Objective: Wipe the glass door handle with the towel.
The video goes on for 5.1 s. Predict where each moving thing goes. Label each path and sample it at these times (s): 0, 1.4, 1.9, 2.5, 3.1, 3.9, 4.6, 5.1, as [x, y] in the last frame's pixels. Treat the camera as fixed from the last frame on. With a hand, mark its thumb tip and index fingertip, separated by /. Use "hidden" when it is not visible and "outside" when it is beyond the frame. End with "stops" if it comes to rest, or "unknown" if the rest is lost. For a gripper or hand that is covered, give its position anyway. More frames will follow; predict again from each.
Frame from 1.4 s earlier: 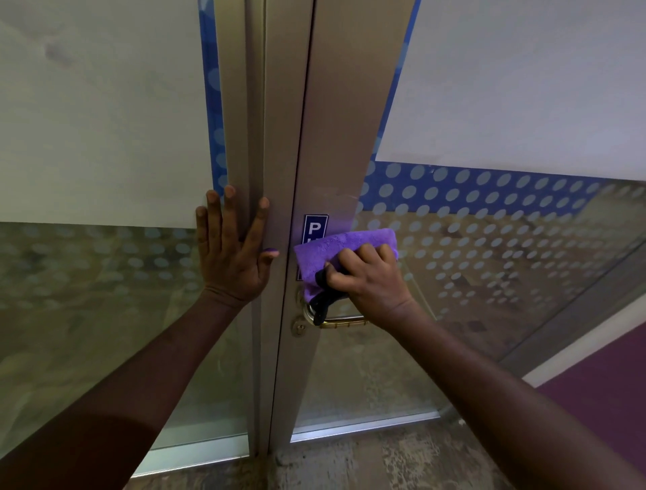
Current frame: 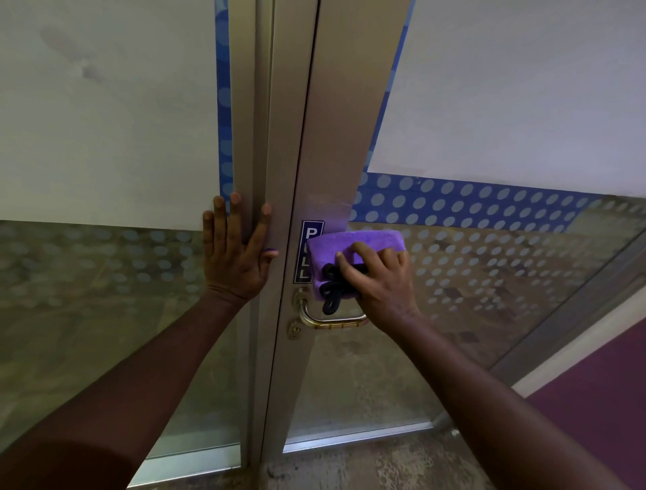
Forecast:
purple towel with black trim: [351, 259] [387, 260] [439, 280] [401, 301] [380, 308] [366, 317] [333, 314] [317, 314]
right hand: [350, 275]/[343, 252] [390, 292]/[371, 263] [422, 289]/[440, 263] [384, 312]/[398, 291] [367, 329]/[380, 313] [356, 317]/[386, 311] [304, 310]/[350, 328] [290, 306]/[333, 320]

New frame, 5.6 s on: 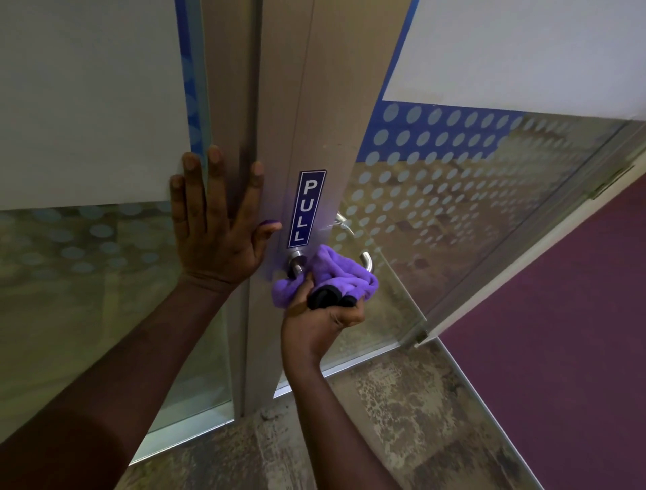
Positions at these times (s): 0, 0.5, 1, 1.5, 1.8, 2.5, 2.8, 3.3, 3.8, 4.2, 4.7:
purple towel with black trim: [331, 278] [348, 279] [364, 275] [372, 269] [373, 270] [359, 276] [330, 281] [320, 283] [319, 292] [323, 301] [363, 297]
right hand: [304, 275]/[351, 288] [333, 271]/[368, 287] [355, 265]/[387, 280] [362, 258]/[392, 258] [363, 259]/[388, 249] [348, 270]/[377, 284] [306, 274]/[344, 292] [289, 297]/[337, 291] [288, 313]/[332, 289] [309, 329]/[337, 292] [352, 323]/[381, 289]

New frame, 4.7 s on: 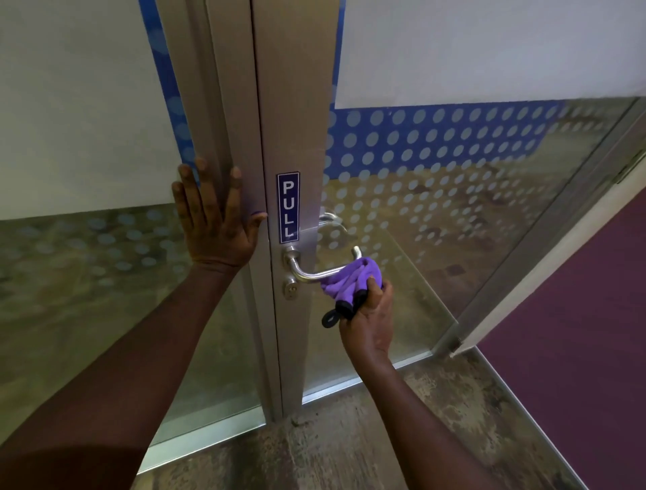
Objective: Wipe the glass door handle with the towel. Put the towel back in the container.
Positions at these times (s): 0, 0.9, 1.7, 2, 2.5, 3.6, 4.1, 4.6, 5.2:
purple towel with black trim: [351, 285] [384, 265] [393, 295] [409, 329] [450, 354] outside hidden hidden hidden
left hand: [261, 203]/[230, 163] [262, 211]/[227, 179] [362, 329]/[391, 358] [410, 365]/[436, 372] [432, 358]/[440, 355] outside unknown
right hand: [343, 310]/[365, 276] [372, 290]/[404, 264] [389, 323]/[417, 290] [401, 354]/[438, 316] [488, 386]/[497, 344] outside unknown

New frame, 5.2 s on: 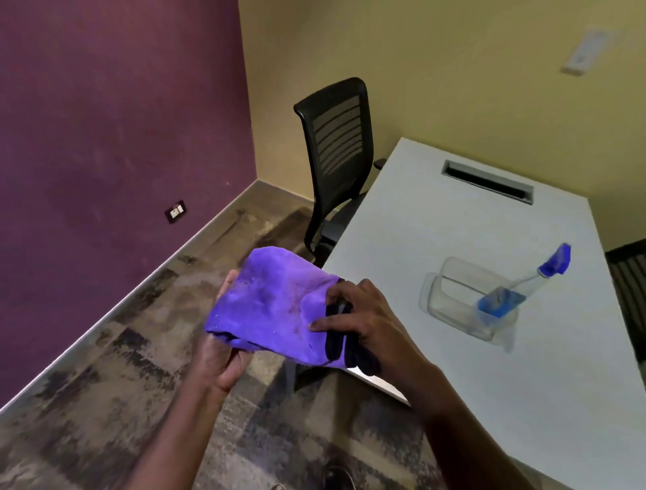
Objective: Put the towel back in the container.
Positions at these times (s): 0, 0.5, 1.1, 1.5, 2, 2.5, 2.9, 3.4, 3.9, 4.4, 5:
purple towel with black trim: [281, 308] [360, 304] [455, 281] [485, 273] [483, 265] [479, 270] [470, 274] [475, 273] [470, 277] [470, 279] [465, 282]
left hand: [251, 301]/[248, 278] [325, 291]/[339, 290] [425, 262]/[434, 257] [454, 236]/[471, 252] [475, 249]/[473, 252] [463, 258]/[468, 257] [455, 262]/[452, 250] [459, 261]/[459, 254] [454, 265]/[457, 257] [451, 269]/[453, 264] [445, 283]/[437, 273]
right hand: [321, 327]/[308, 323] [406, 337]/[394, 304] [484, 314]/[475, 288] [495, 296]/[492, 280] [477, 287]/[484, 271] [465, 294]/[469, 285] [463, 284]/[456, 279] [466, 286]/[468, 279] [460, 294]/[465, 278] [466, 291]/[462, 293] [451, 292]/[455, 296]

